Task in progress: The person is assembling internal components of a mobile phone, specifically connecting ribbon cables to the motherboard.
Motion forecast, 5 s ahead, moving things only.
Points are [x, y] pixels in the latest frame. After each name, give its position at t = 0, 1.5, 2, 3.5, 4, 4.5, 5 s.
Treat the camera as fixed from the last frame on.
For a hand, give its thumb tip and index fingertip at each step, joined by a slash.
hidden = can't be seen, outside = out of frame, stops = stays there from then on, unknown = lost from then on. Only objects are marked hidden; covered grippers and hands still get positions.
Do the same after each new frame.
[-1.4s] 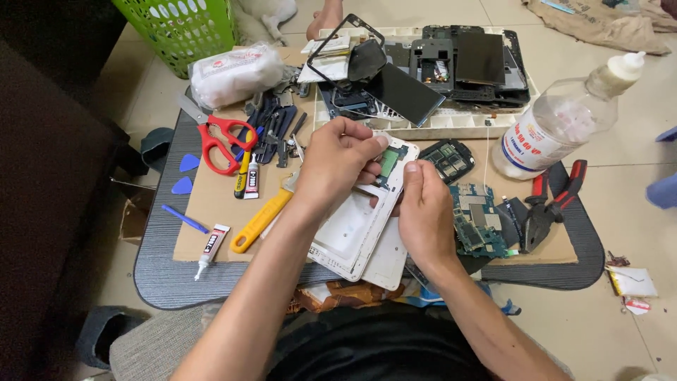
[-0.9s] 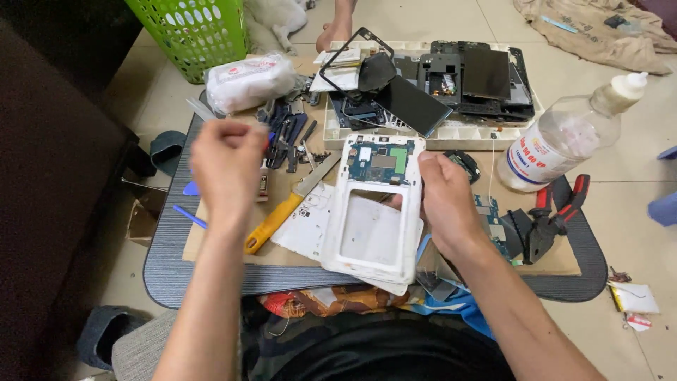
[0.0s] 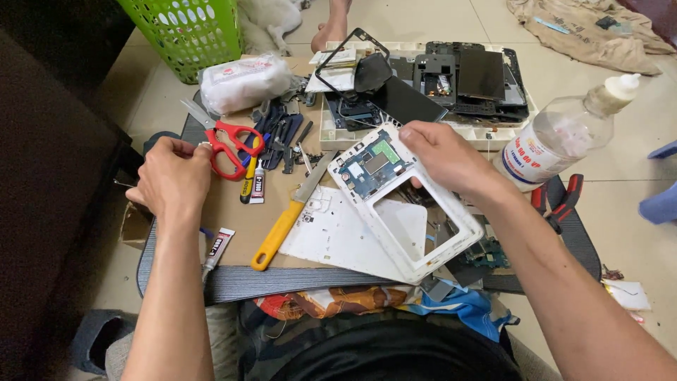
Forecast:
white tablet frame with circuit board: [404, 201] [418, 208] stops
thin white pry tool: [306, 160] hidden [358, 165] hidden hidden hidden hidden
left hand: [203, 151]/[194, 154] [310, 162]/[303, 161] [362, 168]/[359, 165] [366, 173]/[365, 180] [366, 173]/[362, 180] [366, 174]/[363, 183] [367, 174]/[360, 186]
right hand: [410, 136]/[395, 145] [387, 148]/[390, 151] [395, 161]/[373, 149] [367, 189]/[391, 166] stops

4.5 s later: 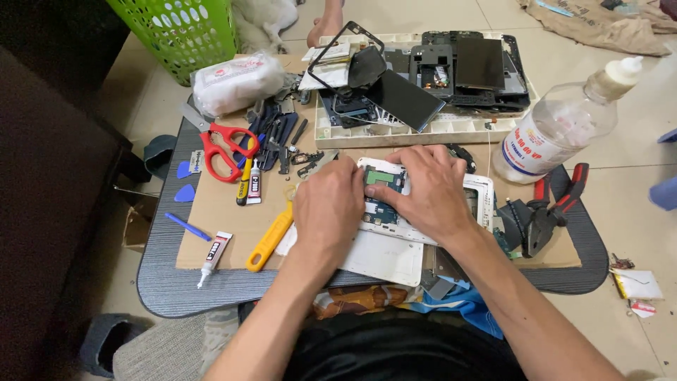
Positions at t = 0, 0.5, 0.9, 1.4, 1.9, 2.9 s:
left hand: [362, 171]/[360, 180] [363, 170]/[357, 183] [362, 171]/[359, 182] [361, 174]/[358, 182] [352, 176]/[350, 188] [354, 186]/[350, 189]

